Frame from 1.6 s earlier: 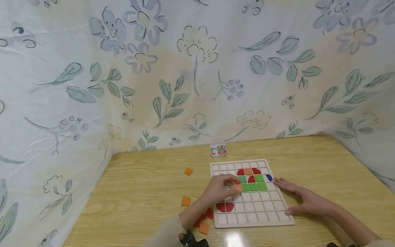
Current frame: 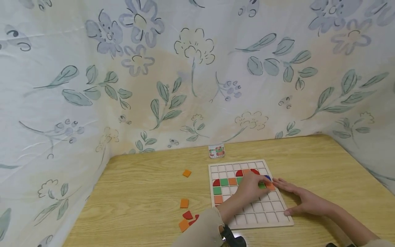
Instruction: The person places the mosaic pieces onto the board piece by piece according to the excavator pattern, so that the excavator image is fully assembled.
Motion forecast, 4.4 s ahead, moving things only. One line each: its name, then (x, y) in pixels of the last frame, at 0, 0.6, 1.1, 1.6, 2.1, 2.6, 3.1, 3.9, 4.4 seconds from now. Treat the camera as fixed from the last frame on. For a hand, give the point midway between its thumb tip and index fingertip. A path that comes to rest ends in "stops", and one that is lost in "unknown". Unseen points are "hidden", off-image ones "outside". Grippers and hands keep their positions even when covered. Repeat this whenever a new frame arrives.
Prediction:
red quarter-circle tile: (188, 215) (188, 215) (188, 215) (189, 214) (192, 198) (190, 198) (200, 199) (245, 204) (248, 207)
left hand: (274, 188) (257, 182) (203, 190) (193, 215) (195, 199) (195, 199) (204, 200) (251, 207) (253, 209)

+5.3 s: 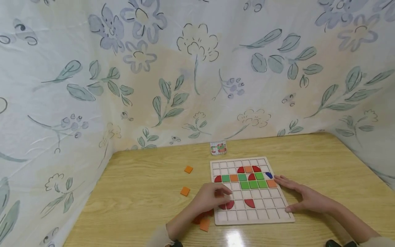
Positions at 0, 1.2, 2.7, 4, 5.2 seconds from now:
red quarter-circle tile: (211, 213) (201, 190) (206, 186) (249, 195) (249, 196)
left hand: (233, 199) (204, 192) (211, 187) (254, 195) (234, 192)

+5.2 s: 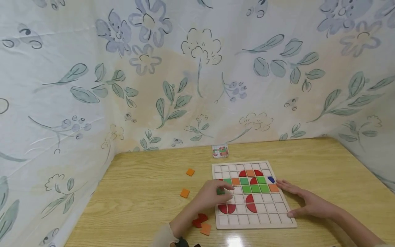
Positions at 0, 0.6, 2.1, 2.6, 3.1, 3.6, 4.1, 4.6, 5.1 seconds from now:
orange square tile: (187, 223) (187, 223) (184, 214) (209, 209) (243, 205) (259, 198) stops
left hand: (235, 195) (197, 216) (186, 215) (211, 211) (247, 206) (262, 200) (262, 199) (247, 194) (198, 193)

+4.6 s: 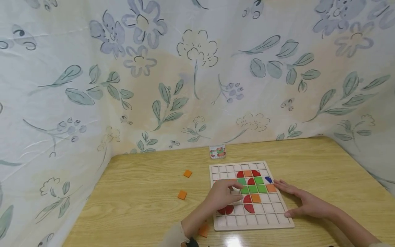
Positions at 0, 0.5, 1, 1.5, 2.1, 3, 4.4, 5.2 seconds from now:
orange square tile: (182, 195) (182, 195) (182, 196) (183, 197) (190, 196) (258, 207) stops
red quarter-circle tile: (201, 220) (201, 220) (201, 220) (201, 220) (201, 220) hidden (200, 219) (195, 197)
left hand: (245, 195) (196, 194) (184, 197) (185, 197) (192, 197) (262, 211) (210, 218) (200, 197)

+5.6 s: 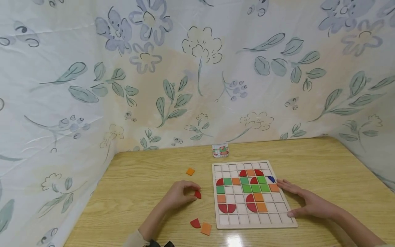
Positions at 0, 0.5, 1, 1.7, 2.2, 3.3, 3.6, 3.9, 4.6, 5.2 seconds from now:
red quarter-circle tile: (197, 195) (215, 189) (262, 192) (278, 197) stops
red quarter-circle tile: (196, 223) (196, 223) (196, 223) (196, 223) (196, 223) (195, 224) (199, 222) (198, 205) (196, 194) (203, 194)
left hand: (201, 195) (218, 189) (267, 194) (283, 199) (277, 196) (198, 226) (203, 223) (203, 207) (199, 195) (206, 194)

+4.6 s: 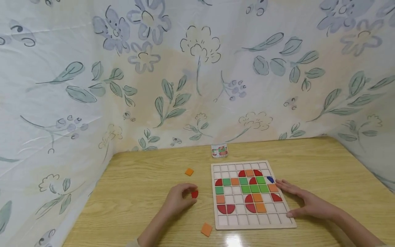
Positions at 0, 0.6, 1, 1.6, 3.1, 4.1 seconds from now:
red quarter-circle tile: (194, 194) (202, 194) (231, 196) (276, 207) stops
left hand: (198, 195) (205, 194) (234, 198) (282, 210) (275, 205) (211, 231)

